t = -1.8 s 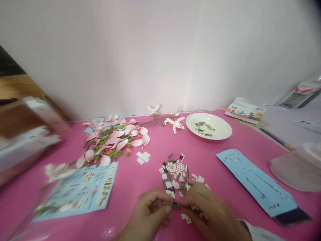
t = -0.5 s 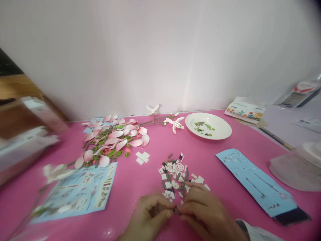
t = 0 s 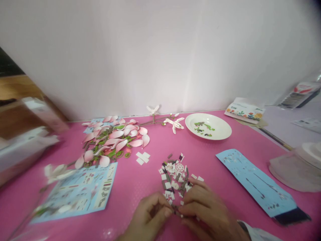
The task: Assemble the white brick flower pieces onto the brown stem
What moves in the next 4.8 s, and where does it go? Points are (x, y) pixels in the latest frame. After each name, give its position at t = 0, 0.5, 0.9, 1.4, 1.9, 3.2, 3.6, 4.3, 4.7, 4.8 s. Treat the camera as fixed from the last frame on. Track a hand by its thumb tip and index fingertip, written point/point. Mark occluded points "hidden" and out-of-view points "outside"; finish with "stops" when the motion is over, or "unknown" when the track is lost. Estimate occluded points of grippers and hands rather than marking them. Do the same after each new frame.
brown brick stem: (171, 207) (171, 216) (171, 221) (171, 225) (163, 206) (161, 198) (165, 201) (167, 214) stops
short brown stem connector: (178, 212) (180, 217) (181, 223) (180, 226) (178, 208) (177, 208) (176, 207) (181, 210) stops
left hand: (171, 207)/(172, 215) (174, 219)/(179, 228) (174, 222)/(186, 224) (176, 226)/(180, 234) (163, 203)/(160, 210) (165, 195)/(164, 196) (167, 199)/(166, 201) (171, 221)/(177, 224) (172, 220)/(177, 220) (172, 218)/(177, 218)
right hand: (183, 213)/(181, 216) (183, 217)/(183, 219) (183, 223)/(182, 224) (181, 226)/(180, 225) (186, 204)/(179, 199) (183, 203)/(176, 201) (184, 201)/(180, 206) (188, 207)/(181, 209) (188, 206)/(183, 209) (188, 206)/(183, 209)

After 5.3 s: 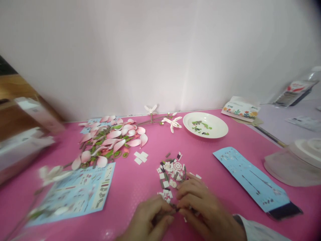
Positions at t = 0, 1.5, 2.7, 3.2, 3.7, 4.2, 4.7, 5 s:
brown brick stem: (167, 212) (167, 216) (170, 217) (163, 197) (161, 197) (166, 200) (168, 210) (168, 211)
short brown stem connector: (178, 209) (177, 215) (176, 215) (175, 206) (175, 206) (179, 199) (179, 203) (178, 206)
left hand: (170, 216)/(172, 220) (172, 223)/(175, 224) (172, 219)/(176, 223) (163, 195)/(165, 202) (164, 195)/(160, 199) (170, 205)/(170, 203) (170, 216)/(174, 212) (171, 216)/(173, 216)
right hand: (182, 206)/(180, 211) (180, 211)/(181, 219) (182, 209)/(179, 218) (183, 199)/(179, 206) (178, 202)/(177, 210) (184, 197)/(180, 200) (184, 198)/(183, 207) (182, 201)/(182, 209)

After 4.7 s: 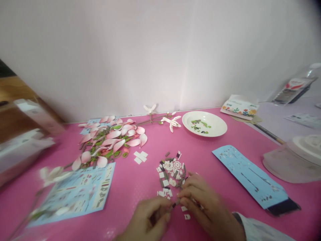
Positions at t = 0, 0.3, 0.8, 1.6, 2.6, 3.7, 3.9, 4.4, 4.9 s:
brown brick stem: (168, 208) (167, 209) (164, 213) (162, 213) (163, 196) (162, 197) (164, 197) (165, 198) (164, 193)
short brown stem connector: (178, 202) (177, 204) (176, 210) (173, 211) hidden hidden hidden hidden hidden
left hand: (170, 214)/(174, 210) (171, 214)/(173, 214) (170, 214)/(170, 221) (170, 215)/(171, 220) (165, 197)/(164, 202) (165, 198)/(164, 193) (166, 202)/(167, 201) (167, 206)/(168, 207) (165, 200)/(166, 200)
right hand: (183, 196)/(182, 205) (181, 199)/(181, 207) (179, 206)/(178, 212) (178, 208)/(175, 212) (193, 179)/(187, 180) (199, 178)/(190, 178) (201, 178)/(193, 180) (200, 179)/(187, 178) (195, 188)/(187, 198)

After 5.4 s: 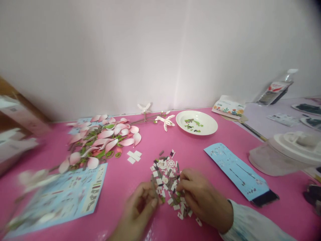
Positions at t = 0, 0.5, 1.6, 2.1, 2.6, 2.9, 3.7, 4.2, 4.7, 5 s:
brown brick stem: (156, 192) (156, 192) (156, 190) (155, 190) (152, 188) (151, 188) (158, 194) (161, 194) (166, 203) (166, 208)
small green brick piece: hidden (178, 192) (178, 192) (178, 188) hidden hidden hidden (175, 198) (171, 207) (171, 207)
left hand: (157, 197)/(158, 197) (157, 197)/(158, 183) (158, 199)/(158, 183) (158, 197)/(157, 183) (157, 195)/(157, 187) (157, 193)/(155, 194) (159, 199)/(157, 206) (162, 205)/(167, 192) (161, 215)/(165, 201) (159, 217)/(164, 204)
right hand: (189, 191)/(180, 196) (190, 186)/(178, 189) (186, 183)/(179, 189) (182, 187)/(179, 190) (177, 196)/(176, 206) (173, 204)/(162, 205) (174, 198)/(173, 208) (179, 196)/(170, 193) (172, 204)/(171, 207) (172, 209)/(178, 211)

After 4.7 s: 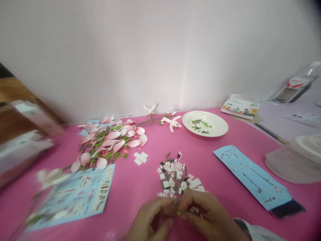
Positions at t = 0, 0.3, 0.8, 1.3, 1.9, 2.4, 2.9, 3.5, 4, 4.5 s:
brown brick stem: (174, 208) (174, 213) (175, 219) (174, 229) (173, 234) (174, 232) (178, 222) (164, 201) (164, 201) (168, 207)
small green brick piece: (179, 212) (179, 213) (179, 219) (177, 228) (177, 233) (178, 232) (185, 221) (166, 193) (166, 193) (171, 200)
left hand: (170, 221)/(173, 206) (167, 222)/(172, 209) (177, 237)/(176, 216) (175, 236)/(176, 231) (180, 239)/(178, 235) outside/(175, 237) (174, 230)/(175, 232) (165, 204)/(162, 211) (165, 204)/(163, 212) (168, 210)/(167, 217)
right hand: (180, 210)/(180, 213) (181, 214)/(187, 218) (180, 222)/(185, 224) (182, 229)/(185, 236) (178, 234)/(180, 240) (180, 231)/(182, 232) (188, 221)/(189, 223) (197, 178)/(188, 168) (195, 179)/(187, 169) (198, 179)/(188, 172)

